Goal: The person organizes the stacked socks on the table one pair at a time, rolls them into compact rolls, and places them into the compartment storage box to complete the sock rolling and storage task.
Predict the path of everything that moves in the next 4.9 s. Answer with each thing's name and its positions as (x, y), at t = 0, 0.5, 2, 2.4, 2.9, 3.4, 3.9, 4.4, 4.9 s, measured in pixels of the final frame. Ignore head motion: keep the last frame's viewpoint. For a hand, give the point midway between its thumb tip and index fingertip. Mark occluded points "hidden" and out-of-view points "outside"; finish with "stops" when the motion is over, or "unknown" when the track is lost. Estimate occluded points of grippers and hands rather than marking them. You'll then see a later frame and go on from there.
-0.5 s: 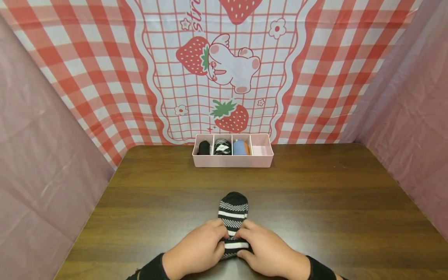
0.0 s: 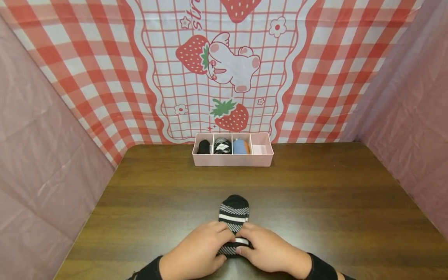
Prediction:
black and white striped pair of socks: (234, 227) (235, 229) (233, 231) (235, 234) (236, 237) (234, 241) (234, 245) stops
left hand: (233, 248) (233, 243) (234, 236) (236, 241) (240, 237) (237, 233) (236, 234) (241, 247) (239, 243)
right hand: (238, 244) (240, 239) (239, 242) (241, 238) (245, 238) (239, 236) (240, 247) (240, 244) (241, 240)

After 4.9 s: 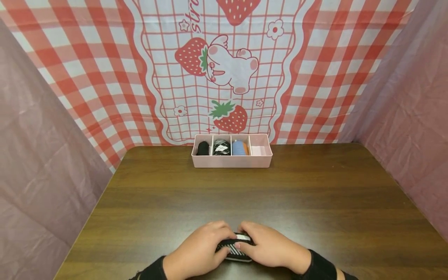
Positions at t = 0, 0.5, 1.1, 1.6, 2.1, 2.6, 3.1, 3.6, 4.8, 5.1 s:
black and white striped pair of socks: (236, 247) (233, 238) (238, 245) (242, 243) (244, 243) (245, 243) (245, 243) (244, 243) (260, 162) (259, 141)
left hand: (238, 243) (234, 235) (236, 246) (239, 240) (227, 204) (202, 139) (200, 142) stops
right hand: (240, 240) (240, 234) (246, 235) (243, 232) (248, 231) (248, 232) (248, 233) (246, 233) (263, 158) (262, 138)

